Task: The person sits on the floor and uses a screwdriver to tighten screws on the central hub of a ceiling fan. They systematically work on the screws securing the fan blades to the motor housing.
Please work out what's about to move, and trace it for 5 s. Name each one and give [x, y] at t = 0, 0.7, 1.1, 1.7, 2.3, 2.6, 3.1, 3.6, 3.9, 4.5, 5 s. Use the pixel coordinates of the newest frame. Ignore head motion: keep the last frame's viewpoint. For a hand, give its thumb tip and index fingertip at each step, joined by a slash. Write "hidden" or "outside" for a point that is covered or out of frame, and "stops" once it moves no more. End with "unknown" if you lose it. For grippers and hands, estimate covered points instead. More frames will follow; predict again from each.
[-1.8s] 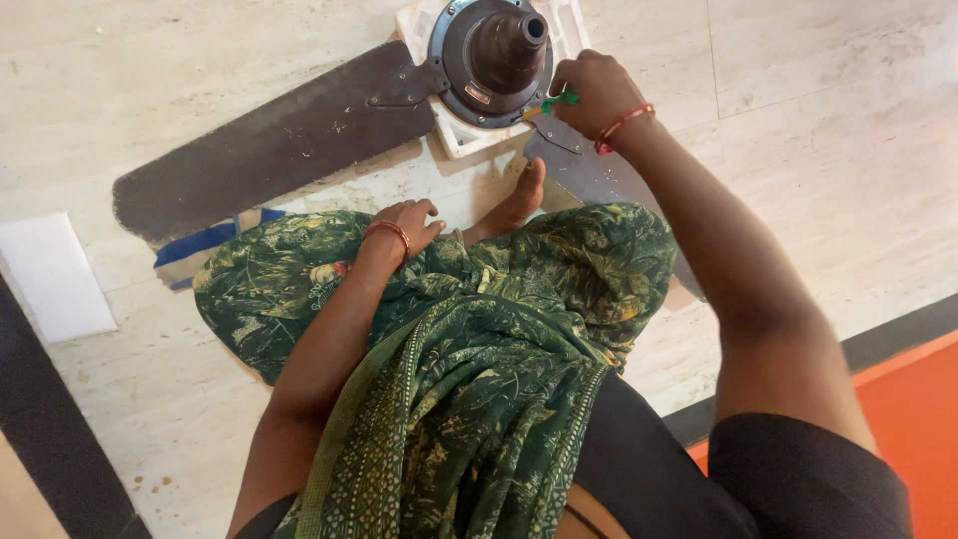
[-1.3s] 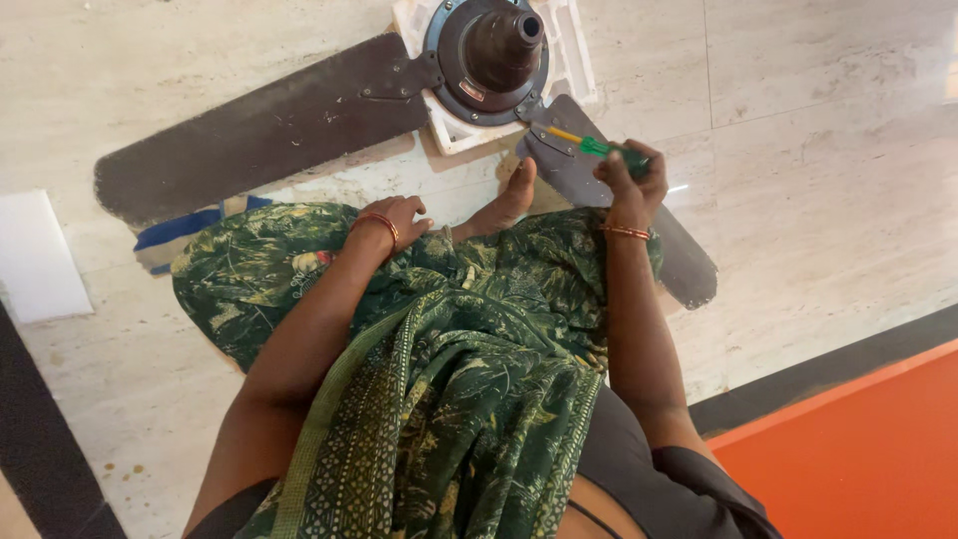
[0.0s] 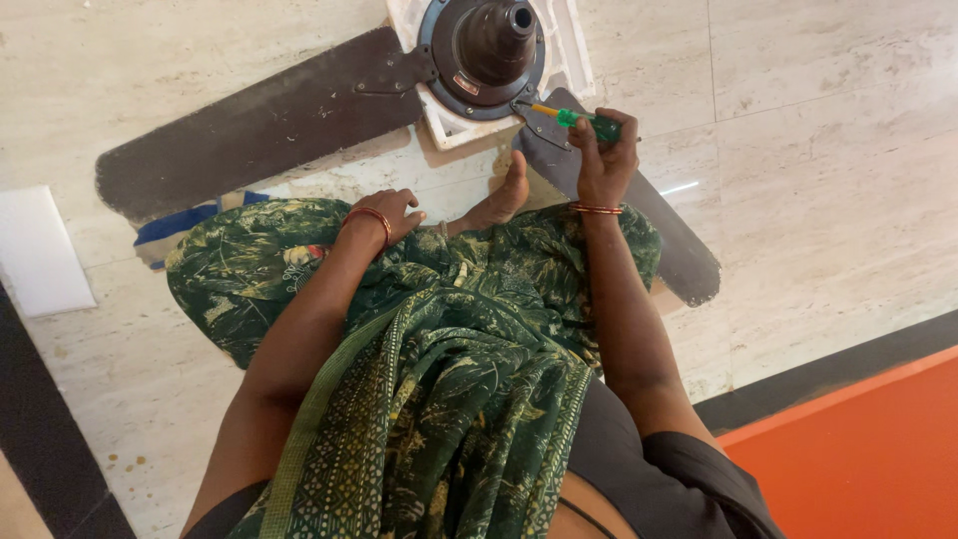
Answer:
green-handled screwdriver with yellow shaft: [570, 118] [566, 122] [564, 121] [565, 123] [563, 123] [550, 112] [544, 92] [551, 85] [547, 86] [561, 96] [586, 115]
right hand: [584, 120]/[598, 114] [580, 123]/[596, 120] [574, 122]/[591, 118] [577, 125]/[594, 122] [573, 126]/[591, 121] [551, 106]/[571, 105] [528, 86]/[552, 74] [553, 88]/[561, 66] [549, 93]/[552, 72] [566, 89]/[582, 77] [602, 121]/[616, 110]

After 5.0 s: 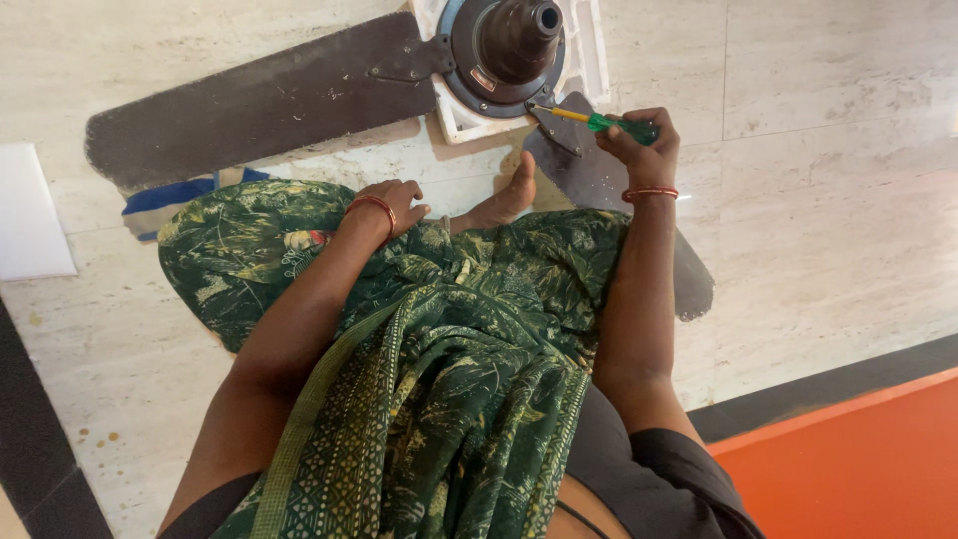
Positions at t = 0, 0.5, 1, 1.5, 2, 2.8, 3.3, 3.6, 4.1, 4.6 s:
green-handled screwdriver with yellow shaft: [597, 121] [598, 126] [601, 124] [599, 123] [599, 122] [559, 98] [569, 97] [566, 89] [569, 106] [568, 104]
right hand: [613, 129]/[628, 119] [611, 134]/[628, 124] [613, 132]/[631, 122] [613, 130]/[629, 122] [612, 128]/[630, 118] [555, 103]/[566, 87] [563, 82]/[589, 66] [563, 76]/[597, 59] [577, 103]/[606, 77] [579, 105]/[600, 93]

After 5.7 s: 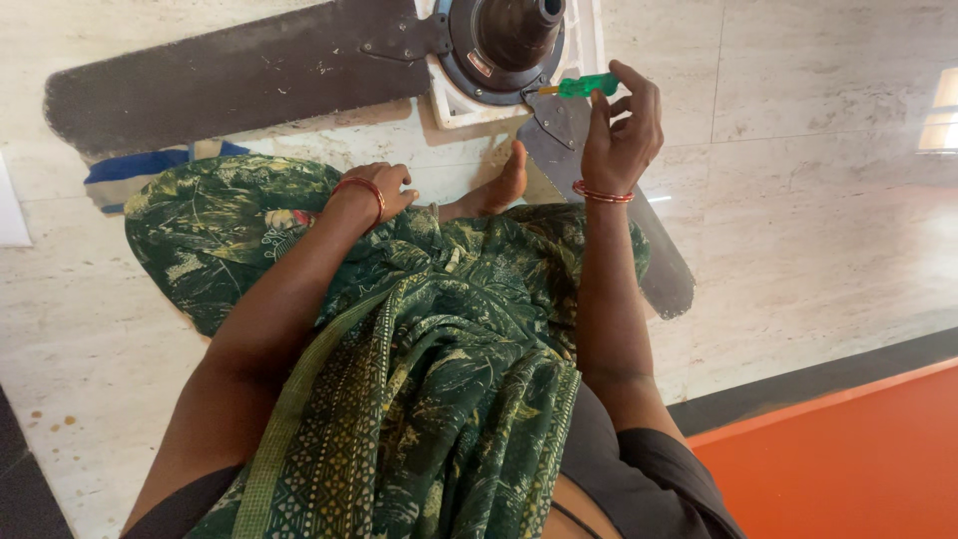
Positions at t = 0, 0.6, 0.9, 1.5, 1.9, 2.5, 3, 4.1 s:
green-handled screwdriver with yellow shaft: [575, 87] [572, 87] [573, 85] [536, 94] [500, 124] [608, 114] [598, 100] [575, 101]
left hand: [413, 194]/[401, 180] [413, 194]/[400, 183] [413, 194]/[400, 181] [413, 191]/[406, 152] [415, 191]/[408, 163] [414, 189]/[404, 167] stops
right hand: [596, 91]/[613, 68] [592, 89]/[601, 75] [606, 90]/[605, 61] [524, 107]/[537, 56] [502, 126]/[508, 103] [620, 107]/[639, 102] [606, 95]/[627, 88] [567, 95]/[589, 86]

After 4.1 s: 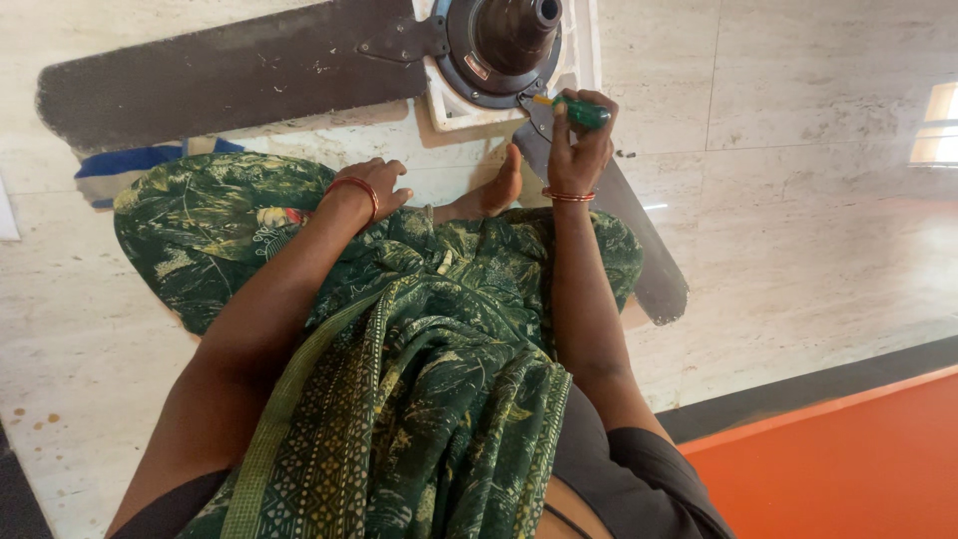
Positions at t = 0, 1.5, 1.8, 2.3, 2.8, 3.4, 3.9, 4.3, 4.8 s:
green-handled screwdriver with yellow shaft: [567, 108] [577, 105] [563, 105] [556, 104] [548, 94] [575, 101] [608, 122] [599, 119] [596, 117]
right hand: [560, 102]/[581, 94] [576, 99]/[597, 92] [553, 100]/[573, 89] [543, 90]/[578, 70] [556, 98]/[562, 71] [586, 115]/[604, 104] [638, 129]/[654, 129] [623, 122]/[643, 121] [621, 116]/[636, 123]

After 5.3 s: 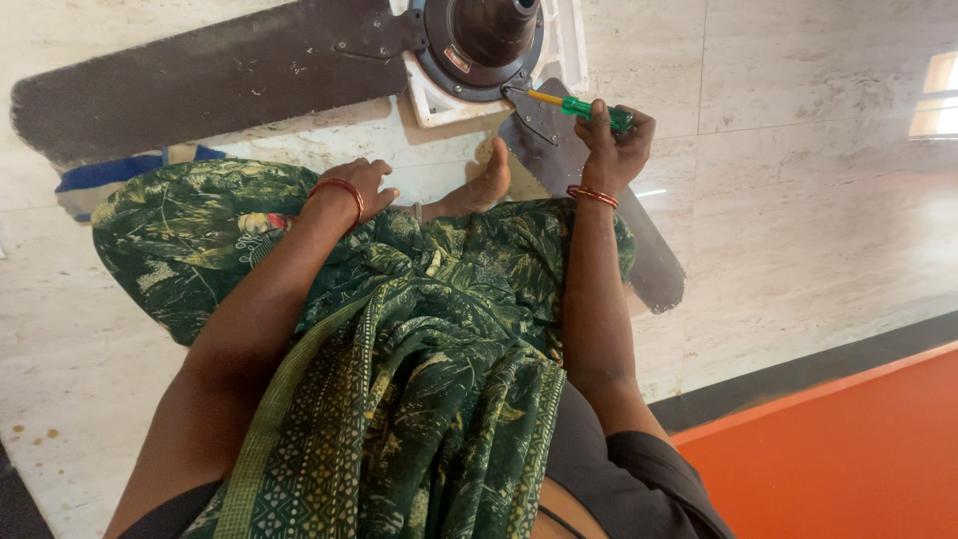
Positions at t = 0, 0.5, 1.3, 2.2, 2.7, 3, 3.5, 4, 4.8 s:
green-handled screwdriver with yellow shaft: [573, 106] [559, 98] [526, 83] stops
right hand: [602, 103]/[617, 113] [569, 93]/[597, 95] [534, 77]/[539, 48] [541, 81]/[562, 33] [554, 80]/[559, 43] [544, 73]/[553, 42] [556, 73]/[565, 38] [562, 79]/[562, 42] [545, 78]/[565, 41]

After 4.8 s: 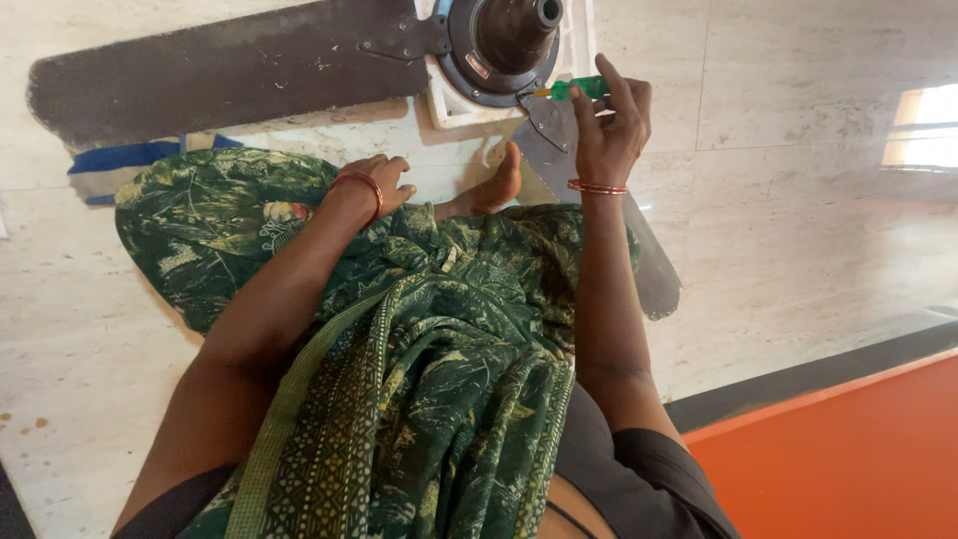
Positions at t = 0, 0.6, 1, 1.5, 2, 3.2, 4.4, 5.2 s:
green-handled screwdriver with yellow shaft: [566, 90] [566, 91] [565, 93] [562, 96] [562, 92] [563, 91] [437, 166] [406, 147]
left hand: [412, 189]/[401, 168] [411, 190]/[400, 169] [410, 189]/[399, 169] [411, 191]/[400, 169] [411, 191]/[400, 169] [410, 192]/[399, 171] [432, 163]/[438, 156] [393, 140]/[399, 134]
right hand: [578, 88]/[602, 54] [579, 84]/[594, 71] [583, 86]/[591, 72] [565, 94]/[583, 68] [582, 99]/[593, 64] [580, 97]/[597, 68] [517, 141]/[500, 139] [617, 138]/[612, 129]

